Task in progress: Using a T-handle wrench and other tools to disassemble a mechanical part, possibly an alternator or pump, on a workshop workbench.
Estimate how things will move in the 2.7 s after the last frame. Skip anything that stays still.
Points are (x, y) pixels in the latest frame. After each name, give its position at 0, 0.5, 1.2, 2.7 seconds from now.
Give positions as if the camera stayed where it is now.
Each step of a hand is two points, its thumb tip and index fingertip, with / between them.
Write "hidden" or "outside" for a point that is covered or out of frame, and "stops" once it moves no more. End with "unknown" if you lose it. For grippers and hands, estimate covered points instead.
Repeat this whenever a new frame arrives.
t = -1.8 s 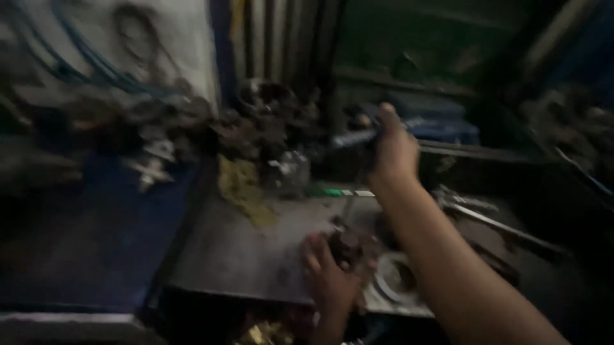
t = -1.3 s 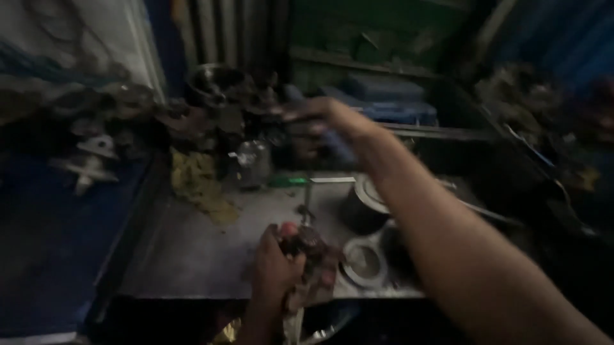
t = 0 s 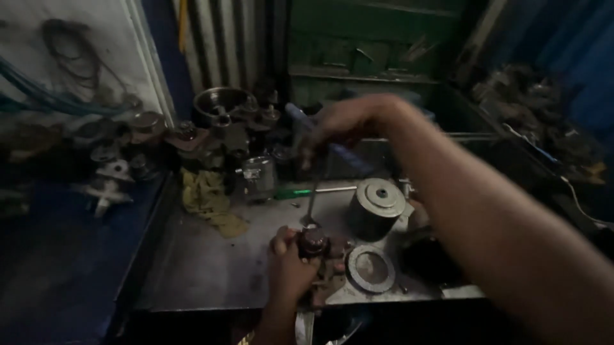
right hand: (293, 111)/(291, 126) (297, 97)/(291, 117) (293, 127)/(294, 128) (313, 112)/(317, 95)

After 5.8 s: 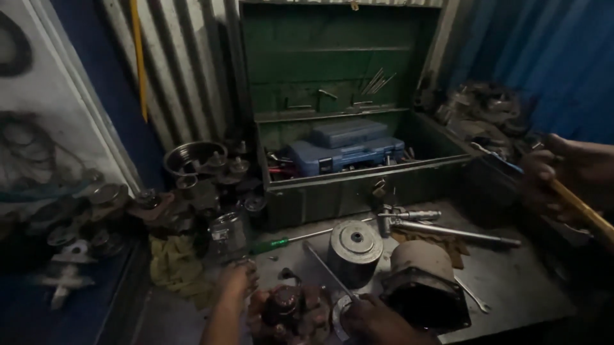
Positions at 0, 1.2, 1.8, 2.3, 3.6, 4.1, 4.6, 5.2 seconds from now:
T-handle socket wrench with blue grip: (338, 281) (324, 272) stops
small metal bolt: hidden (311, 276) (334, 289) hidden hidden hidden hidden hidden
left hand: (249, 264)/(252, 263) (304, 282)/(308, 274) (324, 294)/(324, 276) (269, 306)/(262, 300) unknown
right hand: (355, 342)/(348, 328) (327, 286)/(322, 270) (353, 304)/(347, 280) (309, 261)/(311, 256) (286, 307)/(292, 294) (291, 303)/(299, 292) (286, 305)/(290, 282) (298, 305)/(297, 288)

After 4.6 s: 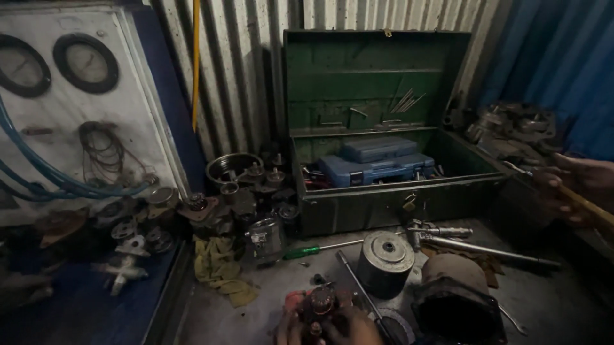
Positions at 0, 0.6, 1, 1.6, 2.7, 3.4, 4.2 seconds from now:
left hand: (314, 327)/(299, 316) (320, 323)/(305, 293) (338, 316)/(308, 296) (336, 324)/(317, 291) (343, 316)/(328, 293) (340, 317)/(322, 289) (340, 320)/(321, 291)
right hand: (327, 324)/(329, 301) (336, 327)/(336, 309) (335, 329)/(343, 305) (338, 331)/(344, 322) (345, 328)/(346, 315) (341, 329)/(346, 322) (341, 335)/(343, 314)

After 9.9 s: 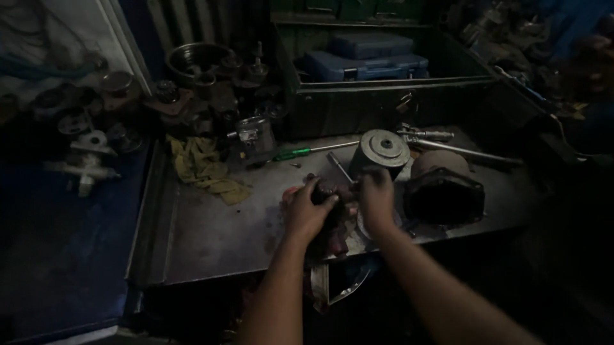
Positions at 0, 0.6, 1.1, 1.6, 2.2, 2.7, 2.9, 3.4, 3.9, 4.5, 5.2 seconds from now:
left hand: (337, 198)/(314, 178) (336, 200)/(317, 176) (339, 200)/(317, 180) (339, 205)/(323, 178) (344, 209)/(323, 185) (345, 208)/(320, 184) (345, 208)/(322, 184) (342, 207)/(319, 185) stops
right hand: (363, 177)/(363, 169) (338, 184)/(330, 183) (341, 189)/(327, 178) (345, 198)/(333, 181) (338, 193)/(332, 182) (341, 192)/(333, 185) (340, 193)/(331, 186) (343, 194)/(334, 187) (341, 192)/(335, 182) (339, 191)/(331, 179) (339, 197)/(330, 185)

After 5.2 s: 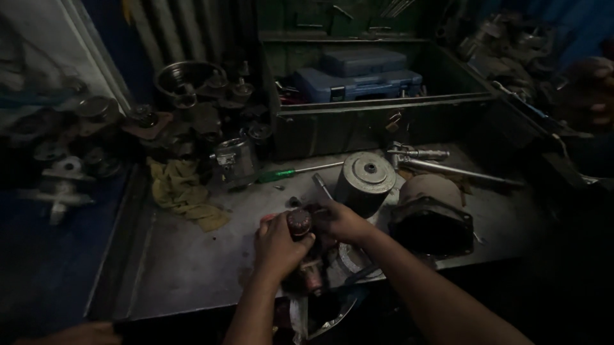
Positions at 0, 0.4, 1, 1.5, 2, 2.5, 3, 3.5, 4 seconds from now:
dark reddish cylindrical valve cap: (299, 224) (299, 224) (299, 224) (299, 224) (299, 224) (299, 224) (295, 214) (265, 196) (281, 200)
left hand: (313, 239)/(293, 215) (312, 238)/(291, 216) (310, 239)/(291, 217) (307, 239)/(290, 219) (307, 238)/(288, 217) (313, 234)/(291, 214) (310, 216)/(293, 199) (283, 194)/(271, 191) (297, 208)/(275, 191)
right hand: (315, 226)/(308, 213) (315, 226)/(312, 210) (312, 227)/(303, 214) (313, 224)/(307, 216) (311, 224)/(305, 212) (313, 216)/(304, 214) (314, 187)/(308, 185) (306, 200)/(298, 192) (356, 259)/(360, 233)

